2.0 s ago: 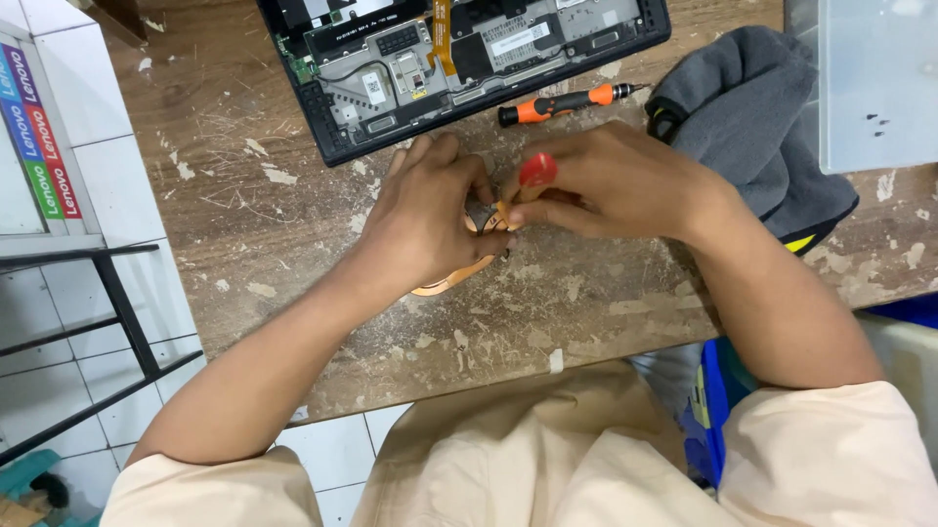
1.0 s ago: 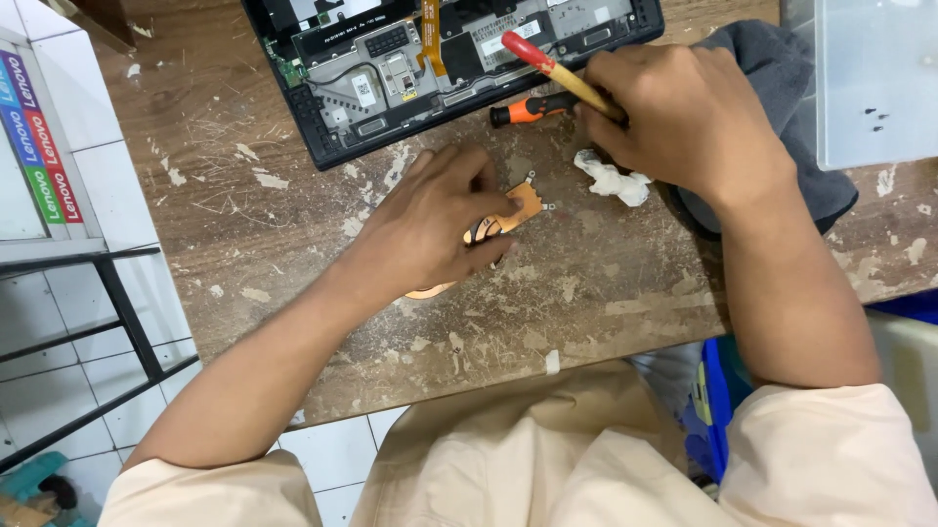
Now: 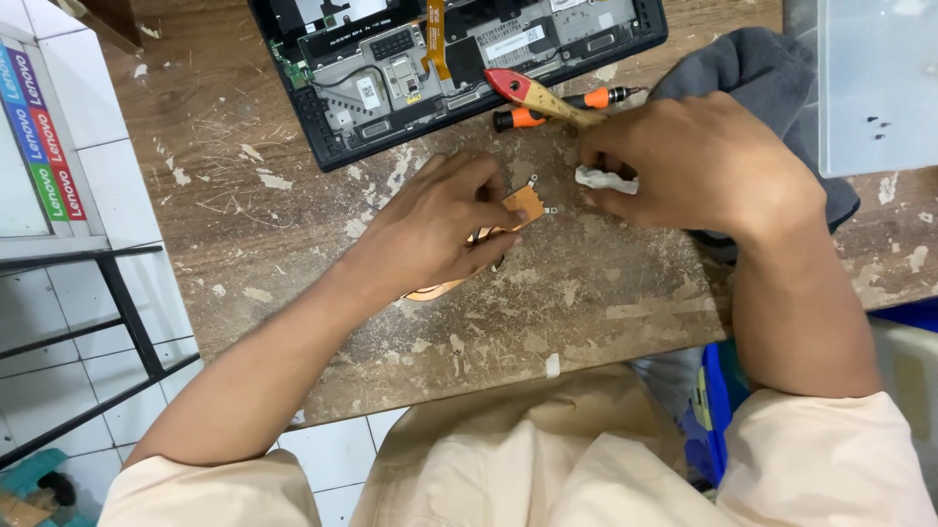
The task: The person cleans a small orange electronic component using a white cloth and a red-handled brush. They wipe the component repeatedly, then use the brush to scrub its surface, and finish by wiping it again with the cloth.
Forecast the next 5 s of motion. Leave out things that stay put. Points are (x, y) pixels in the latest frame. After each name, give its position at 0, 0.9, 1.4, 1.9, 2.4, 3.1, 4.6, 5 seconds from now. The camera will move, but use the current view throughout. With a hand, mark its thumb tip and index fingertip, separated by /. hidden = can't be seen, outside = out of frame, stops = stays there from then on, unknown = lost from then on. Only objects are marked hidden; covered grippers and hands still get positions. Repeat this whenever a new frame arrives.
crumpled white cloth: (607, 180) (592, 202) (580, 174) (558, 169) (574, 148) (570, 144) (530, 221) (532, 224)
left hand: (519, 246)/(514, 226) (513, 239)/(505, 227) (513, 239)/(529, 215) (514, 239)/(521, 217) (515, 238)/(509, 215) (515, 240)/(506, 221) (506, 240)/(483, 217) (504, 241)/(482, 218)
right hand: (595, 192)/(595, 164) (572, 217)/(573, 207) (567, 191)/(545, 183) (563, 173)/(545, 169) (561, 155)/(561, 156) (562, 152)/(557, 144) (533, 226)/(517, 228) (535, 226)/(518, 229)

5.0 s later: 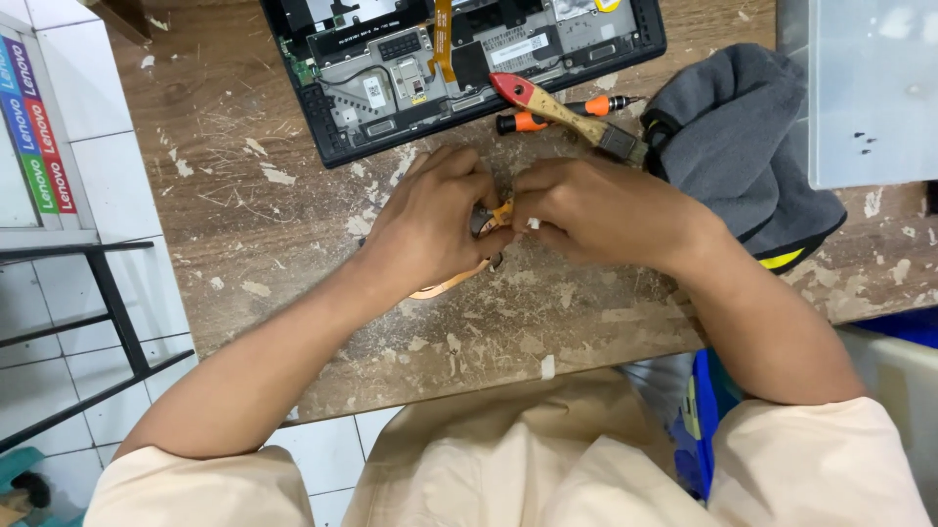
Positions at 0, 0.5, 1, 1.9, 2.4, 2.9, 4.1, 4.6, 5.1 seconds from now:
crumpled white cloth: (533, 224) (537, 203) (548, 207) (521, 215) (538, 216) (532, 211) (530, 218) (543, 216) (529, 213)
left hand: (505, 241)/(484, 218) (508, 239)/(485, 216) (506, 237)/(485, 216) (508, 238)/(480, 208) (513, 239)/(488, 199) stops
right hand: (537, 226)/(520, 228) (533, 207)/(526, 207) (543, 214)/(535, 216) (515, 220)/(510, 222) (532, 222)/(525, 228) (530, 209)/(520, 214) (527, 228)/(522, 232) (540, 226)/(525, 226) (529, 213)/(513, 217)

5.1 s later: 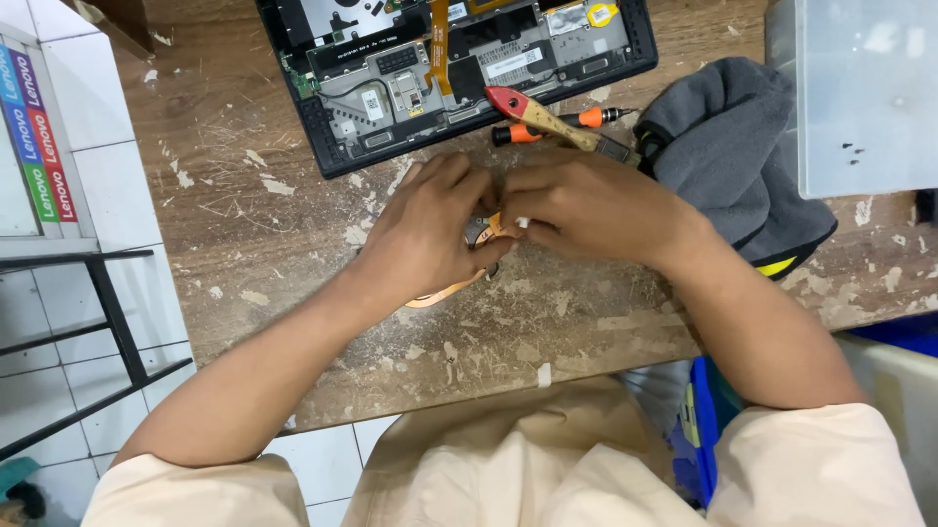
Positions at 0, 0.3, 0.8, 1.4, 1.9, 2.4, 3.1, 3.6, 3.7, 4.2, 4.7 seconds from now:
crumpled white cloth: (523, 222) (535, 232) (515, 227) (521, 226) (533, 217) (543, 218) (545, 214) (520, 230) (532, 227) (514, 222) (531, 230)
right hand: (523, 222)/(508, 227) (536, 234)/(521, 241) (520, 230)/(507, 232) (524, 234)/(503, 230) (533, 225)/(522, 231) (542, 227)/(533, 229) (543, 225)/(537, 230) (521, 236)/(509, 243) (531, 233)/(517, 237) (518, 226)/(490, 220) (533, 236)/(511, 238)

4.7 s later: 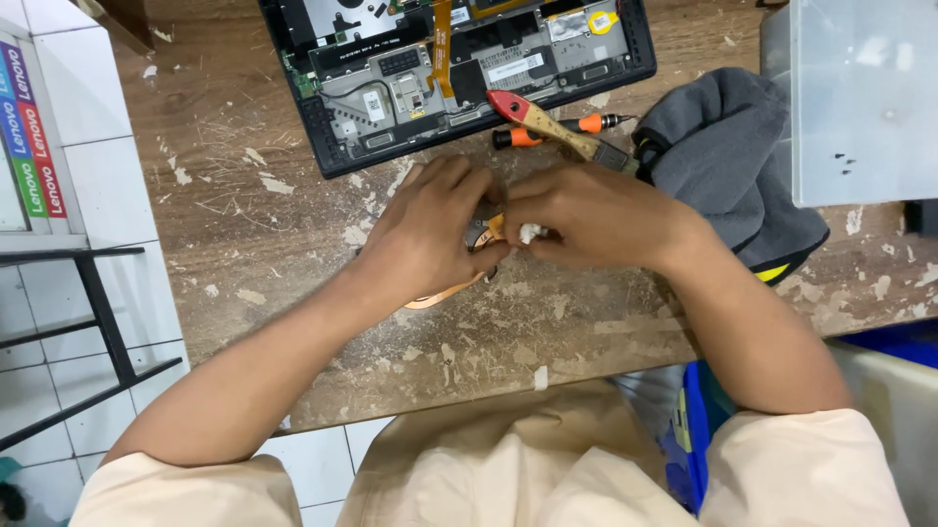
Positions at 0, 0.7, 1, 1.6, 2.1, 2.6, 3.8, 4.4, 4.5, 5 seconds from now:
right hand: (533, 239)/(511, 241) (523, 237)/(512, 239) (517, 225)/(503, 226) (533, 227)/(515, 222) (519, 227)/(507, 227) (524, 240)/(514, 244) (526, 240)/(514, 246) (532, 228)/(516, 228) (523, 230)/(510, 229) (534, 236)/(514, 236)

